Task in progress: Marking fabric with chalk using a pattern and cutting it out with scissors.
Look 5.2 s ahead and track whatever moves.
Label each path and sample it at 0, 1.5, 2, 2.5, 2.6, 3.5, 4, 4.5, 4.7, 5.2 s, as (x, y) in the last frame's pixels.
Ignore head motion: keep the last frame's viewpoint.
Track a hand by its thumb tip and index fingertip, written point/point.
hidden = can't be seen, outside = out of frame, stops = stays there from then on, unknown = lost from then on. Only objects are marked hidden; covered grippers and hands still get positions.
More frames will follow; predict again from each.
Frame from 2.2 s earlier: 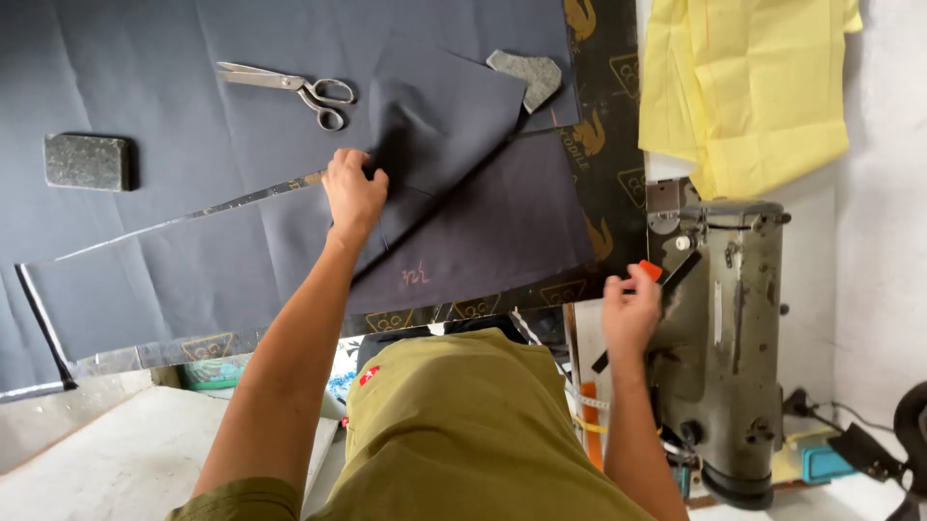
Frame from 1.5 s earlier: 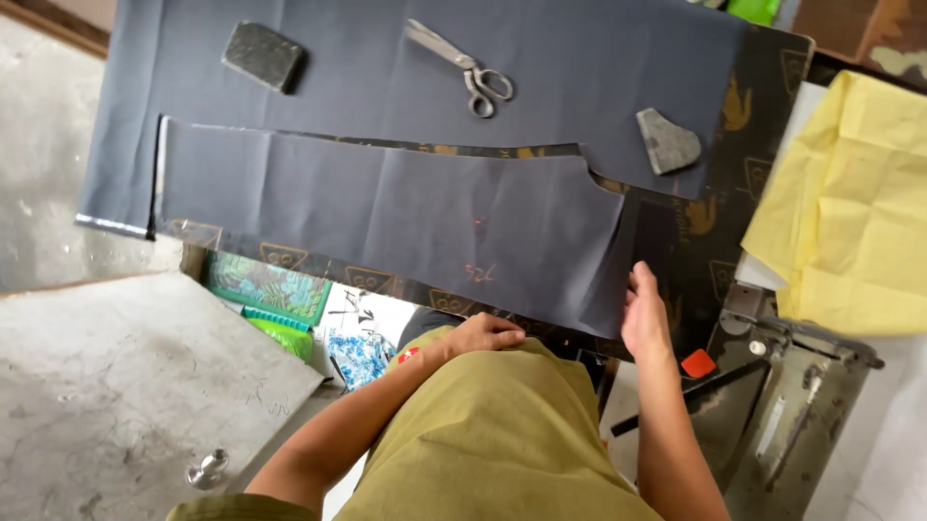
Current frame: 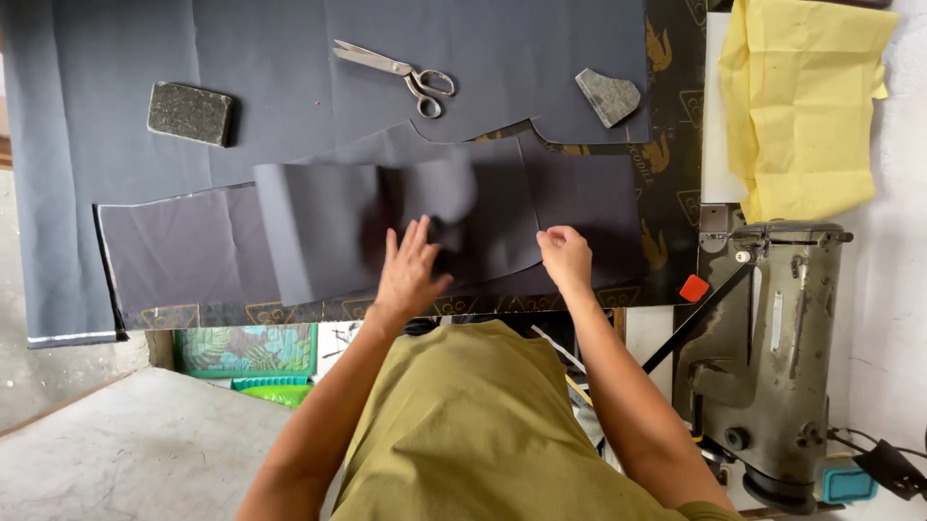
dark blue-grey cut trouser panel: (398, 217) (447, 208) (446, 213) (824, 90) (776, 145) stops
purple-grey cut trouser panel: (196, 253) (196, 253) (196, 253) (196, 253) (385, 232) (437, 230) (483, 231) (558, 201) (711, 183) (763, 146)
left hand: (448, 277)/(437, 247) (502, 225)/(495, 214) (485, 235)/(491, 219) (163, 295)/(169, 336) (165, 288)/(157, 326) (514, 282)/(512, 255) (379, 258)/(340, 236) (589, 263)/(580, 241) (548, 232)/(549, 218) (314, 176)/(287, 161)
right hand: (538, 235)/(549, 233) (519, 200)/(537, 208) (513, 198)/(519, 200) (804, 124)/(817, 118) (661, 180)/(682, 159) (596, 207)/(541, 221) (580, 234)/(608, 216) (593, 224)/(597, 238) (739, 186)/(753, 208) (659, 140)/(667, 118)

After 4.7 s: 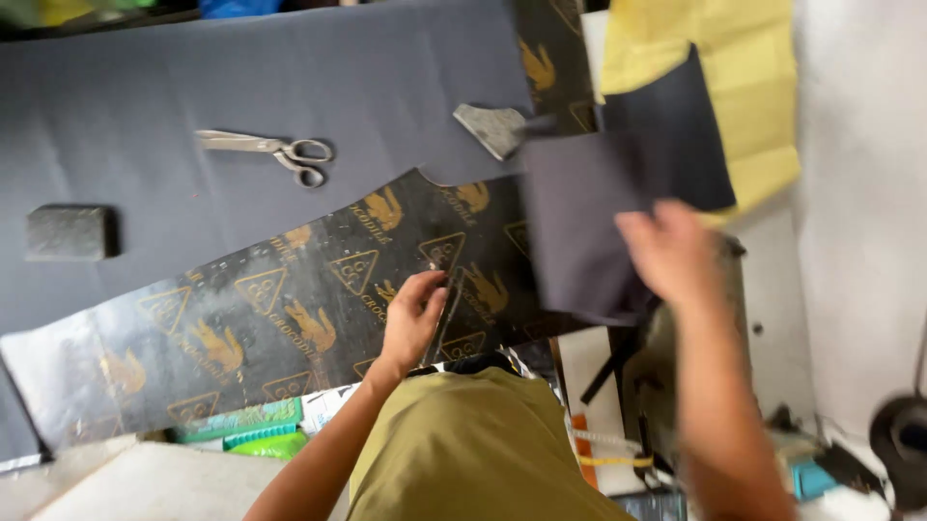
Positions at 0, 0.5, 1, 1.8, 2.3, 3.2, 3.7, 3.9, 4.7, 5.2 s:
purple-grey cut trouser panel: (587, 224) (657, 172) stops
large dark grey fabric sheet: (246, 130) (246, 130) (246, 130) (246, 130) (246, 130) (259, 110) (130, 127) (123, 115) (258, 201) (231, 97)
metal tailor's scissors: (272, 146) (272, 146) (272, 146) (272, 146) (268, 152) (634, 116) stops
dark rectangular stone weight: (70, 233) (70, 233) (78, 228) (570, 98) (576, 104) stops
irregular grey stone weight: (492, 129) (492, 129) (492, 129) (655, 136) stops
left hand: (442, 293)/(443, 276) (200, 273)/(166, 265) (121, 224)/(61, 232) (585, 127)/(590, 73) (294, 161)/(252, 149) (551, 146)/(535, 77) (331, 85)/(339, 81) (199, 148)/(206, 144) outside/(1, 322) outside
right hand: (620, 220)/(642, 238) (543, 176)/(552, 148) (493, 152)/(505, 113) (562, 172)/(579, 145) (523, 161)/(551, 139) (524, 130)/(533, 137) (280, 238)/(275, 220) (210, 274)/(202, 259) (530, 272)/(528, 242) (623, 51)/(623, 57)

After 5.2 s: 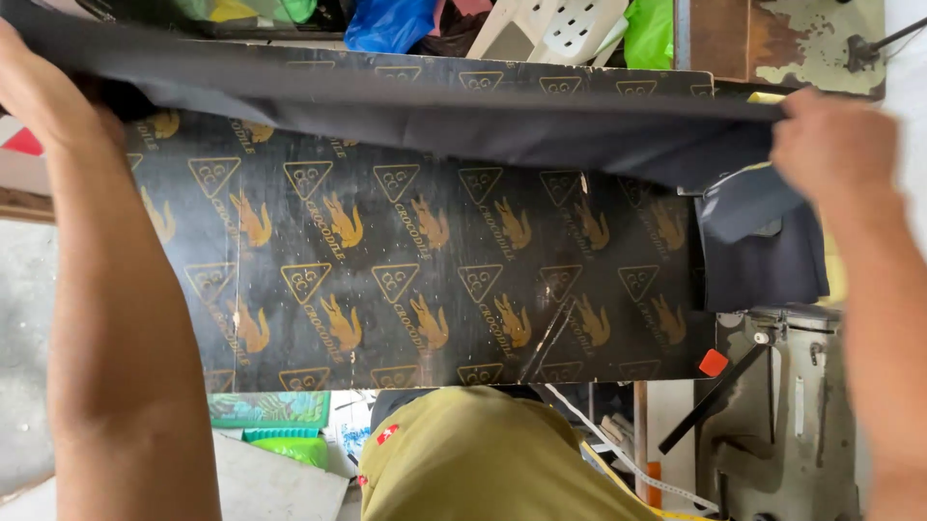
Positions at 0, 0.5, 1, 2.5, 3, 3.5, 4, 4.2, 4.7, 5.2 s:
large dark grey fabric sheet: (442, 109) (395, 191) (394, 228) (433, 241) (387, 199) (414, 210) (426, 200) (500, 198) (428, 234) (428, 234)
left hand: outside/(40, 9) (164, 269)/(192, 270) (214, 299)/(198, 304) (527, 243)/(518, 208) (308, 260)/(281, 229) (217, 252)/(221, 238) (180, 291)/(177, 277) (209, 199)/(203, 184) (211, 307)/(185, 287) (531, 289)/(539, 271)
right hand: (792, 136)/(788, 140) (669, 296)/(666, 285) (602, 351)/(614, 318) (605, 283)/(628, 262) unknown

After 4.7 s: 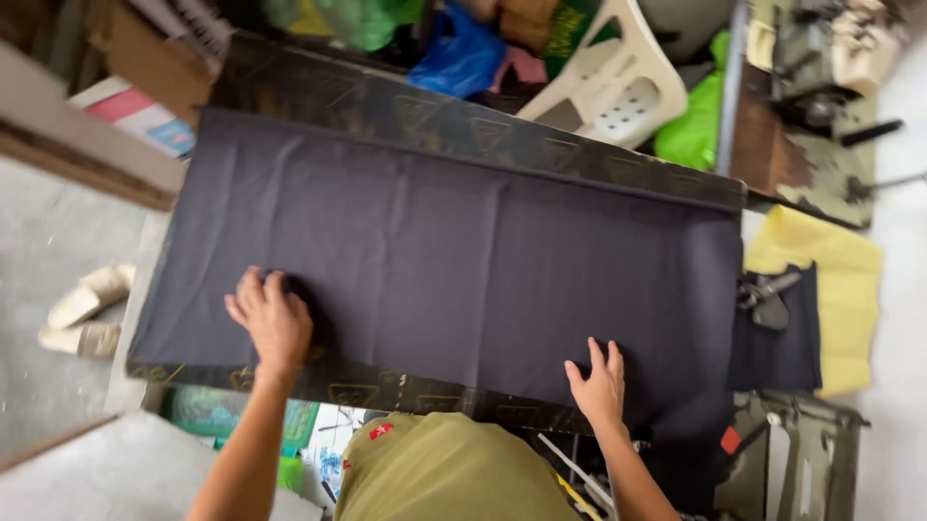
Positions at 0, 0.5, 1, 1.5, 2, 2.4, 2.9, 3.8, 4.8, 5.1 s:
metal tailor's scissors: (765, 291) (765, 291) (765, 291) (765, 291) (775, 313) (767, 330) (792, 343) (779, 349) (779, 349) hidden
yellow paper trouser pattern: (829, 289) (829, 289) (829, 289) (845, 304) (864, 303) outside outside (476, 304) (426, 270) (431, 274)
left hand: (297, 295)/(284, 271) (591, 335)/(602, 319) (704, 326)/(719, 313) (809, 243)/(801, 219) (818, 241)/(819, 239) (893, 243)/(899, 238) outside (525, 345)/(546, 322) (236, 287)/(208, 299) (218, 301)/(207, 308)
right hand: (570, 361)/(594, 337) (810, 352)/(812, 335) (832, 378)/(844, 406) (792, 303)/(805, 305) (776, 314)/(793, 307) (766, 332)/(790, 315) (808, 341)/(817, 319) (555, 345)/(558, 346) (627, 343)/(634, 347) (630, 352)/(643, 374)

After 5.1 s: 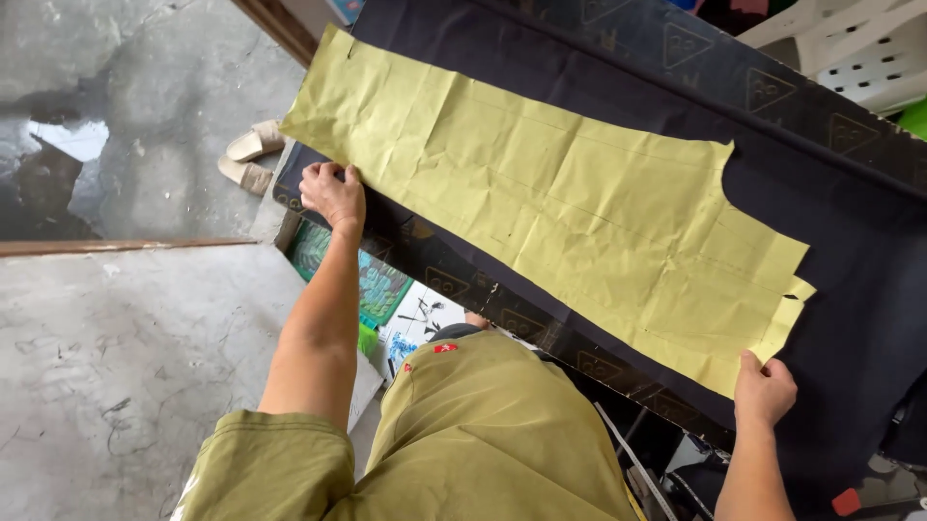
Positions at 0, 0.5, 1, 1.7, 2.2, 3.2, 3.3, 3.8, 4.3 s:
yellow paper trouser pattern: (550, 195) (576, 205) (576, 204) (575, 196) (553, 180) (556, 201) stops
left hand: (349, 166)/(339, 170) (375, 178)/(345, 161) (381, 180)/(353, 163) (373, 185)/(338, 168) (332, 157)/(308, 140) (318, 114)/(315, 96) (315, 114)/(317, 97) (316, 112)/(318, 99) (320, 121)/(314, 94)
right hand: (749, 353)/(756, 381) (771, 364)/(767, 386) (775, 362)/(773, 385) (646, 269)/(665, 250) (331, 122)/(344, 71) (327, 118)/(336, 54) stops

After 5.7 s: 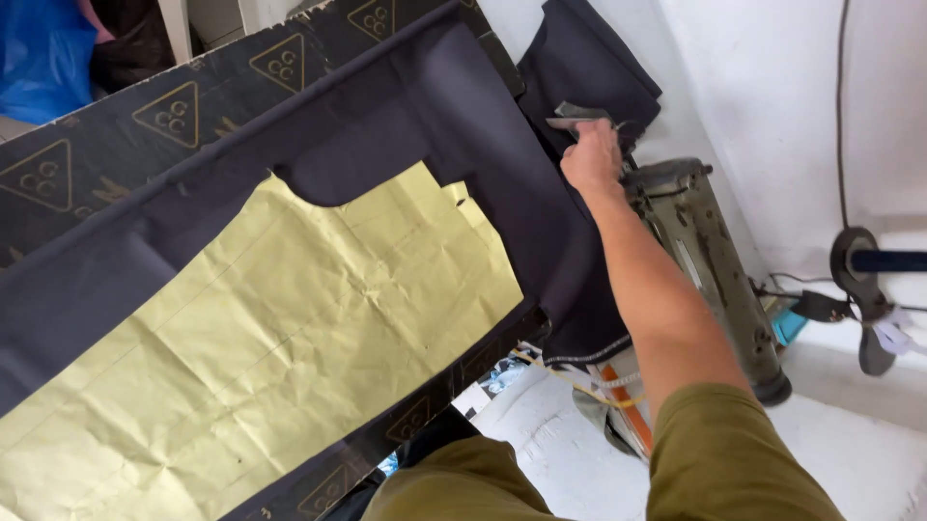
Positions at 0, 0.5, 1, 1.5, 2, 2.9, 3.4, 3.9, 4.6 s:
metal tailor's scissors: (587, 126) (596, 128) (596, 128) (596, 128) (596, 128) (596, 128) (596, 128) (575, 128) (555, 130)
dark rectangular stone weight: hidden (516, 77) (304, 269) outside outside stops
irregular grey stone weight: (582, 114) (582, 114) (582, 114) (582, 114) (582, 114) (582, 114) (582, 114) (567, 121) (528, 126)
right hand: (571, 146)/(577, 129) (494, 72)/(502, 63) unknown

